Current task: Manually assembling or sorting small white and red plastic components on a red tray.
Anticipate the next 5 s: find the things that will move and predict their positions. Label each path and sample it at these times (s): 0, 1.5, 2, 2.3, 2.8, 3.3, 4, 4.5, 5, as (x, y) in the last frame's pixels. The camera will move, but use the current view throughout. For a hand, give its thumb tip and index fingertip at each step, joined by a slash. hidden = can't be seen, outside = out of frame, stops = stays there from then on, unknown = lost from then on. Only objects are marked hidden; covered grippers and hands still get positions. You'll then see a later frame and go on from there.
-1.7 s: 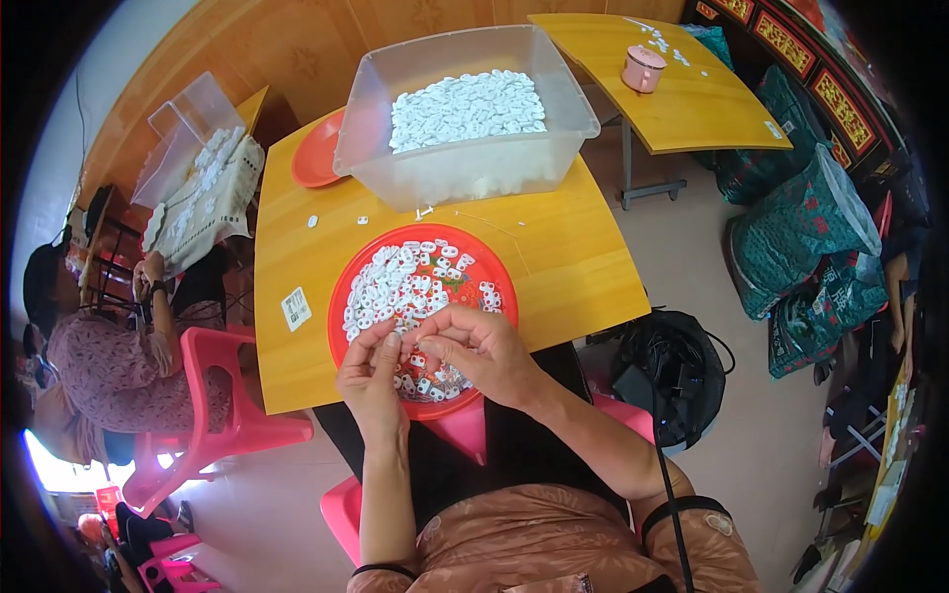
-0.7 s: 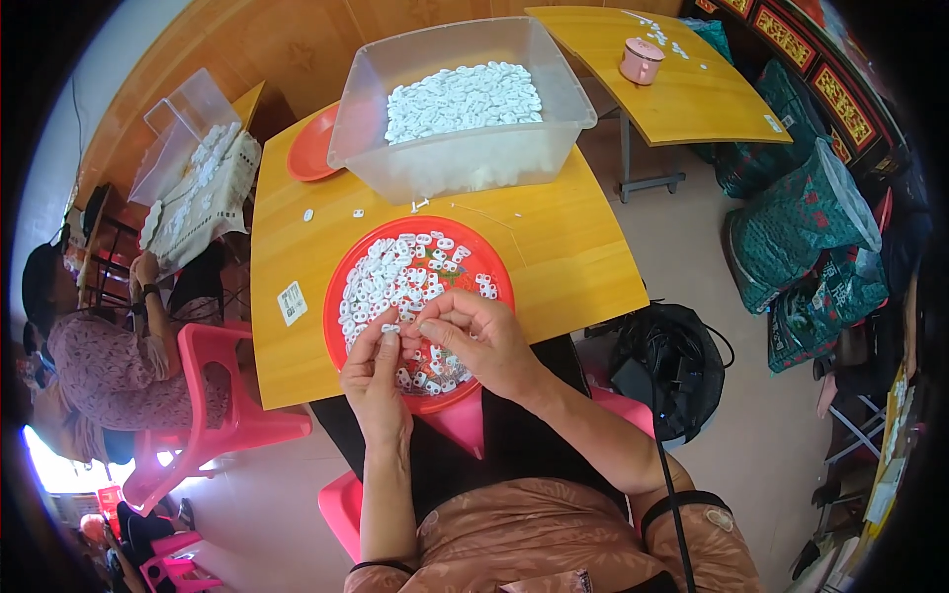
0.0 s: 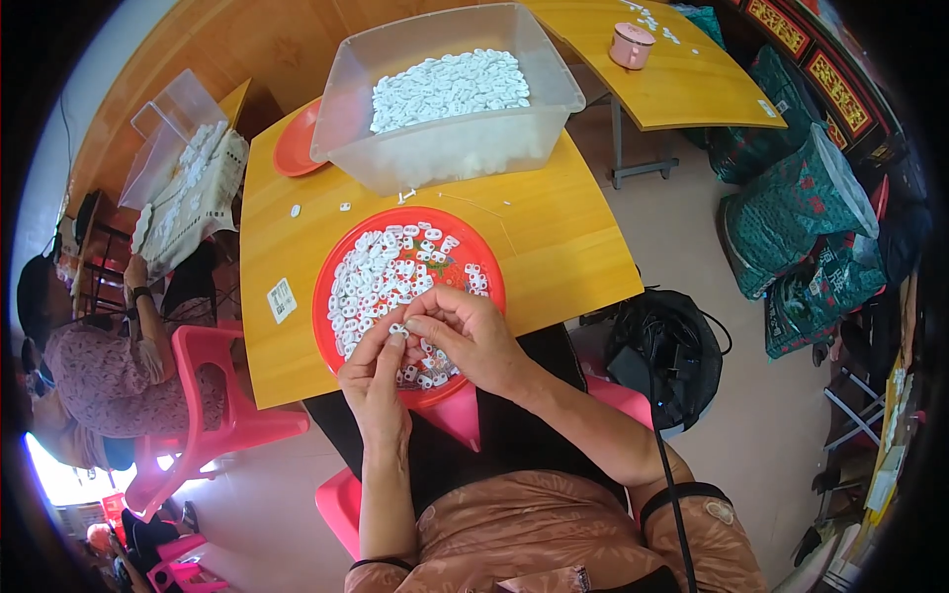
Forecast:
left hand: (400, 350)/(401, 324) (400, 350)/(397, 326) (401, 346)/(400, 324) (391, 347)/(392, 325) (380, 349)/(389, 329) (390, 356)/(396, 333) (400, 351)/(382, 326) stops
right hand: (418, 335)/(416, 337) (457, 259)/(458, 252) (433, 246)/(437, 245) (428, 253)/(433, 253) (398, 320)/(388, 312) (413, 325)/(403, 314) (422, 324)/(414, 311) (425, 324)/(416, 312) (418, 334)/(420, 317)

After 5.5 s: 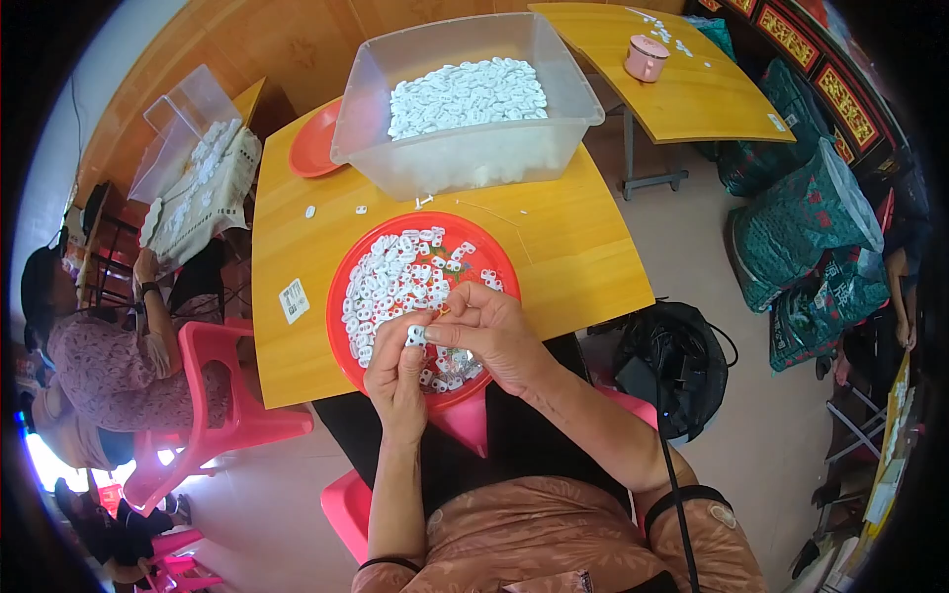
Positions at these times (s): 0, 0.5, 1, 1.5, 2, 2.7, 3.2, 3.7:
small white plastic base piece: (415, 338) (411, 337) (412, 331) (406, 352) (407, 348) (422, 352) (424, 359) (412, 356)
white two-hole plastic cover: (417, 335) (413, 334) (414, 328) (408, 348) (407, 345) (422, 350) (424, 357) (412, 354)
left hand: (424, 357)/(428, 332) (414, 352)/(421, 328) (415, 350)/(422, 324) (403, 373)/(413, 339) (393, 363)/(414, 339) (402, 369)/(426, 335) (405, 372)/(427, 345) (392, 374)/(415, 337)
right hand: (439, 345)/(454, 330) (429, 341)/(428, 354) (427, 349)/(430, 358) (419, 367)/(417, 374) (416, 381)/(426, 356) (423, 382)/(433, 342) (426, 388)/(433, 352) (424, 385)/(431, 361)

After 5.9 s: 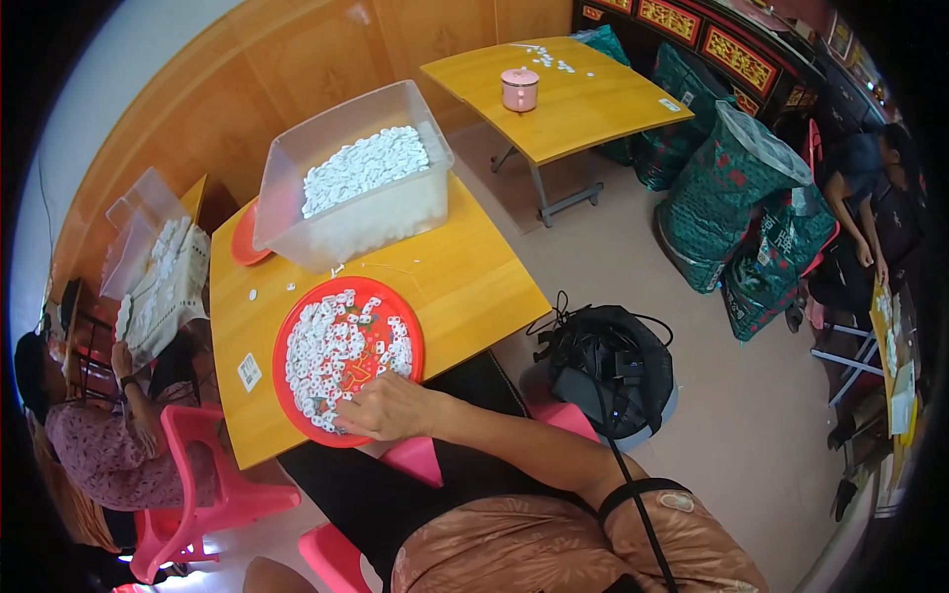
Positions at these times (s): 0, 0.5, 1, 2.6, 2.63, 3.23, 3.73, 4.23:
right hand: (348, 434)/(366, 426) (348, 433)/(363, 426) (385, 312)/(395, 322) (351, 342)/(353, 337) (352, 339)/(354, 333) (355, 328)/(351, 321) (356, 327)/(355, 318) (360, 321)/(358, 313)

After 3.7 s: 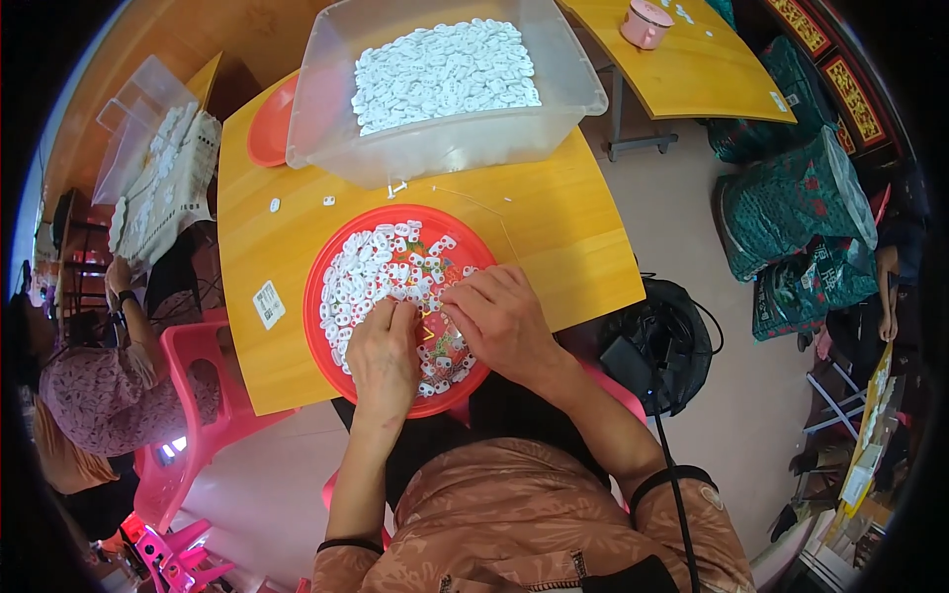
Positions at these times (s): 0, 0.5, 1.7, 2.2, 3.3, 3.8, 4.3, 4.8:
small white plastic base piece: hidden hidden hidden (403, 333) (408, 332) (415, 334) (426, 339) (384, 343)
left hand: (417, 333)/(414, 328) (414, 327)/(409, 322) (417, 358)/(424, 353) (392, 346)/(395, 332) (409, 351)/(410, 330) (418, 351)/(416, 329) (428, 356)/(427, 332) (389, 362)/(387, 344)
right hand: (455, 322)/(456, 311) (461, 313)/(461, 304) (441, 356)/(428, 349) (427, 358)/(425, 349) (438, 345)/(437, 337) (439, 345)/(440, 338) (443, 347)/(446, 342) (464, 310)/(462, 304)

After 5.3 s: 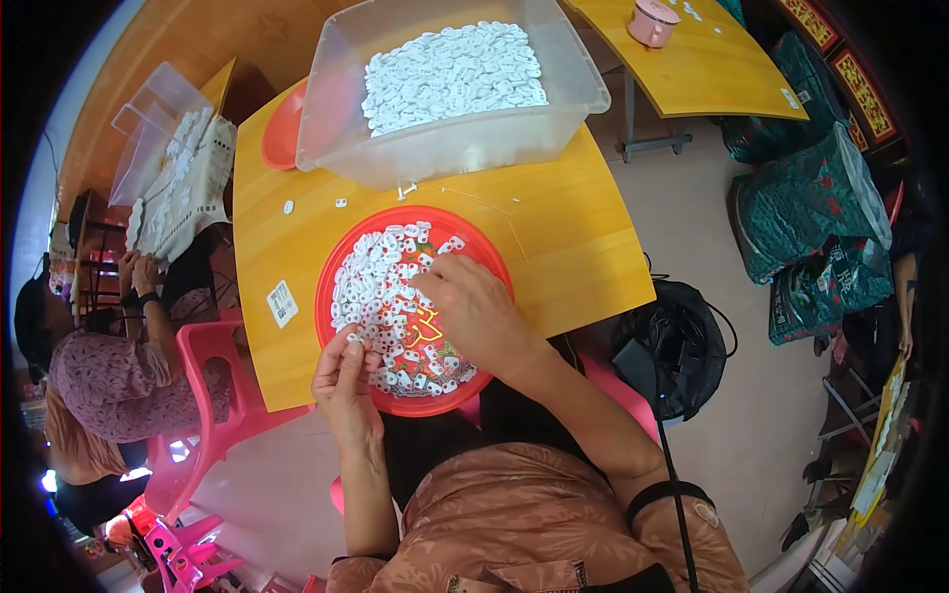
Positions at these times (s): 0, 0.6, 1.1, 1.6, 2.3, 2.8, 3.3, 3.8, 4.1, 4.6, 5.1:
small white plastic base piece: (354, 338) (336, 340) (335, 341) (351, 337) (371, 336) (369, 344) (378, 328) (383, 328) (389, 324) (392, 329) (382, 330)
white two-hole plastic cover: hidden hidden hidden (370, 308) (371, 319) (371, 328) (393, 309) (396, 314) (394, 317) (395, 324) (382, 328)
left hand: (356, 360)/(353, 341) (340, 358)/(336, 340) (340, 358)/(336, 341) (354, 357)/(352, 335) (371, 356)/(374, 333) (370, 366)/(376, 343) (382, 349)/(381, 327) (392, 347)/(387, 328) (399, 345)/(388, 325) (410, 354)/(409, 316) (398, 352)/(400, 322)
right hand: (442, 308)/(425, 294) (401, 306)/(393, 294) (412, 303)/(411, 299) (383, 324)/(365, 317) (394, 341)/(382, 335) (385, 348)/(363, 333) (412, 323)/(393, 304) (413, 328)/(398, 314) (415, 330)/(400, 317) (415, 336)/(413, 305) (408, 341)/(412, 326)

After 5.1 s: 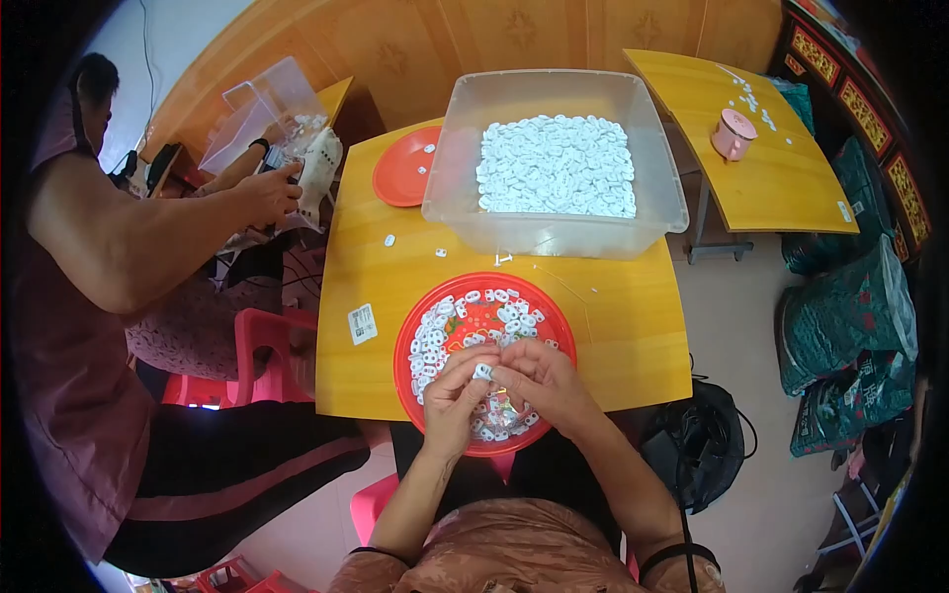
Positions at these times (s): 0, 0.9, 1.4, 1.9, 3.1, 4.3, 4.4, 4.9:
left hand: (492, 392)/(499, 370) (474, 389)/(494, 373) (477, 389)/(502, 371) (480, 391)/(503, 370) (506, 353)/(503, 343) (477, 355)/(474, 352) (466, 354)/(464, 351) (450, 364)/(450, 351)
right hand: (502, 386)/(507, 375) (488, 403)/(488, 381) (494, 404)/(506, 388) (493, 403)/(509, 390) (550, 346)/(560, 354) (529, 349)/(533, 345) (531, 346)/(535, 342) (540, 351)/(531, 343)

